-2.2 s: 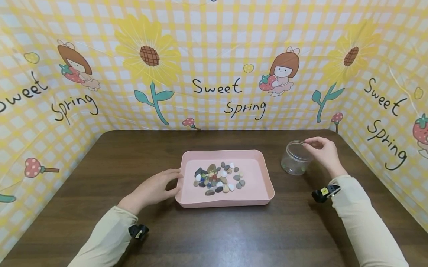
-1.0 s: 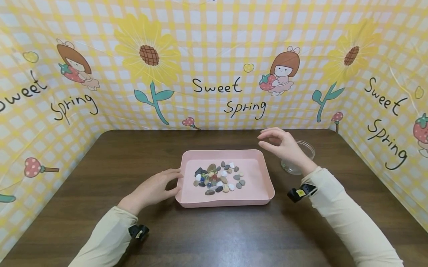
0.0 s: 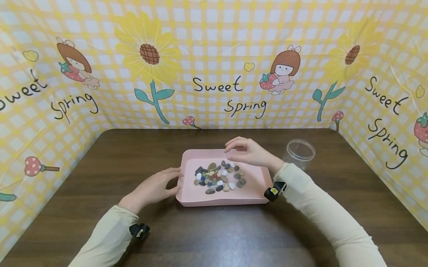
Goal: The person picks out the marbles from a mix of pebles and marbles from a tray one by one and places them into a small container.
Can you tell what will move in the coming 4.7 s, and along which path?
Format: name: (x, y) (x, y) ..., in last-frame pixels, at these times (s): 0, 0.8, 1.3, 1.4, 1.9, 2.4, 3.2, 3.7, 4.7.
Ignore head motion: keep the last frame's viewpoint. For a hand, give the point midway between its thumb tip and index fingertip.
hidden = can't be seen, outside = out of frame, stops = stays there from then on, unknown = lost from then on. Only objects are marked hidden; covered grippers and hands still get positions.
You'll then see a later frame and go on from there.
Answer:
dark amber marble: (217, 178) (217, 178) (217, 178) (217, 178) (216, 178) (216, 178) (215, 175) (218, 169) (232, 163)
right hand: (220, 154) (213, 162) (211, 172) (212, 173) (211, 177) (211, 176) (210, 173) (213, 167) (226, 163)

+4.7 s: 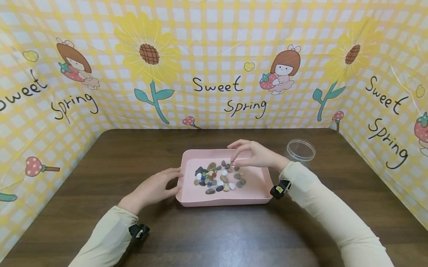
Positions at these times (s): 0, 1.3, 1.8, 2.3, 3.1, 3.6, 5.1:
dark amber marble: (232, 163) (254, 158) (267, 154) (279, 148) (297, 140) (301, 142) hidden
right hand: (226, 163) (247, 159) (261, 153) (273, 147) (290, 140) (293, 142) (266, 134)

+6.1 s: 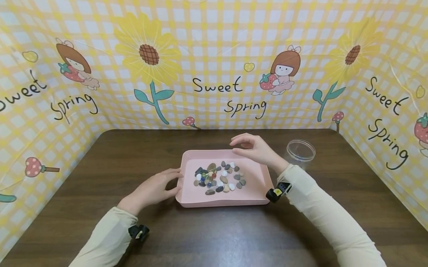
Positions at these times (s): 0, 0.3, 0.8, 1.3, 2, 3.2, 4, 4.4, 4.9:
red marble: (214, 177) (214, 177) (214, 177) (214, 177) (214, 177) (216, 166) (220, 163) (224, 161) (231, 160)
right hand: (225, 147) (216, 152) (210, 158) (208, 168) (207, 175) (210, 167) (214, 164) (218, 162) (224, 161)

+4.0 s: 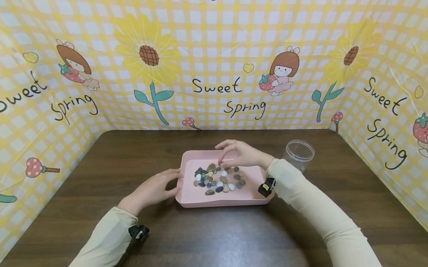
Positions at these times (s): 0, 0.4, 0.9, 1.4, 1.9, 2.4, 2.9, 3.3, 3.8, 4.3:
red marble: (219, 163) (224, 161) (230, 160) (237, 159) (246, 157) (254, 156) (262, 155) (271, 155) (284, 153) (295, 151)
right hand: (214, 164) (218, 162) (224, 161) (230, 160) (239, 158) (247, 157) (255, 156) (264, 155) (276, 154) (288, 152)

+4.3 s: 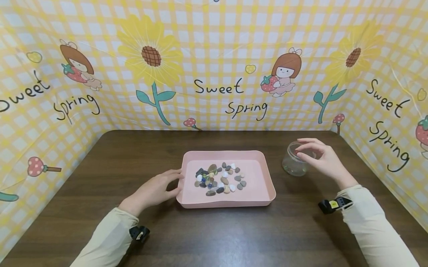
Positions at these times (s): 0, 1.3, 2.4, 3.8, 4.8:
red marble: (296, 153) (305, 147) hidden hidden hidden
right hand: (289, 153) (296, 147) (298, 145) (246, 143) (216, 155)

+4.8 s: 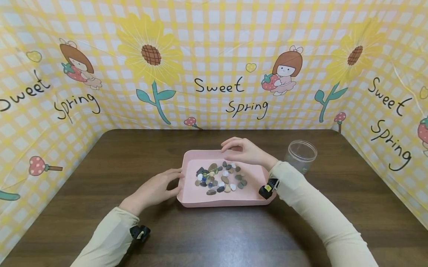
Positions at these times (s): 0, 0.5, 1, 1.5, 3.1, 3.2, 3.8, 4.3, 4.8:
clear greenish marble: (217, 172) (217, 172) (217, 172) (216, 171) (218, 167) (219, 166) (224, 164) (229, 162) (237, 160)
right hand: (217, 154) (211, 159) (210, 166) (209, 170) (212, 166) (212, 165) (218, 163) (223, 161) (230, 160)

